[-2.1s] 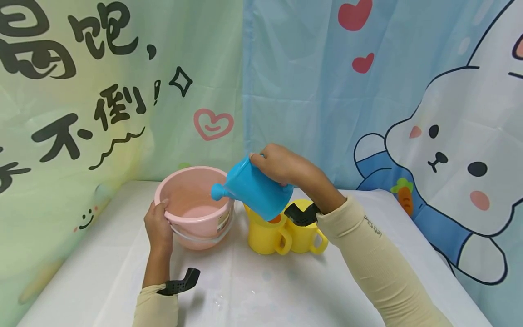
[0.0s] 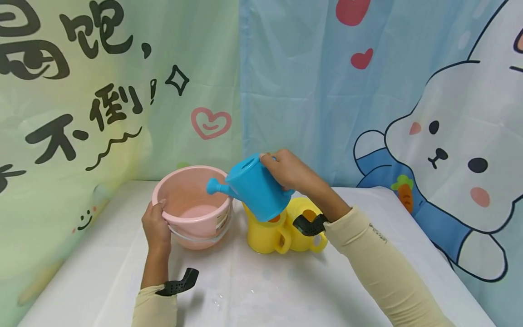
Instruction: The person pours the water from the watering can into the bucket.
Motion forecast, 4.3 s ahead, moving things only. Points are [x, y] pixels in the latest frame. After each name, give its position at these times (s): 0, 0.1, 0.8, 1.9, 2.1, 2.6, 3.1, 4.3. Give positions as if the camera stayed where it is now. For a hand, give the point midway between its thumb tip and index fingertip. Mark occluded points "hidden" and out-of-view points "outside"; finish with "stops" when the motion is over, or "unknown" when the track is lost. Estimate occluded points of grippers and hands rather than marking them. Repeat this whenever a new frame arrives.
blue watering can: [259, 188] [259, 188] [262, 189] [309, 166] [321, 168] [337, 184] [341, 205] [340, 221]
right hand: [276, 163] [276, 164] [285, 170] [341, 167] [351, 172] [363, 188] [363, 205] [362, 229]

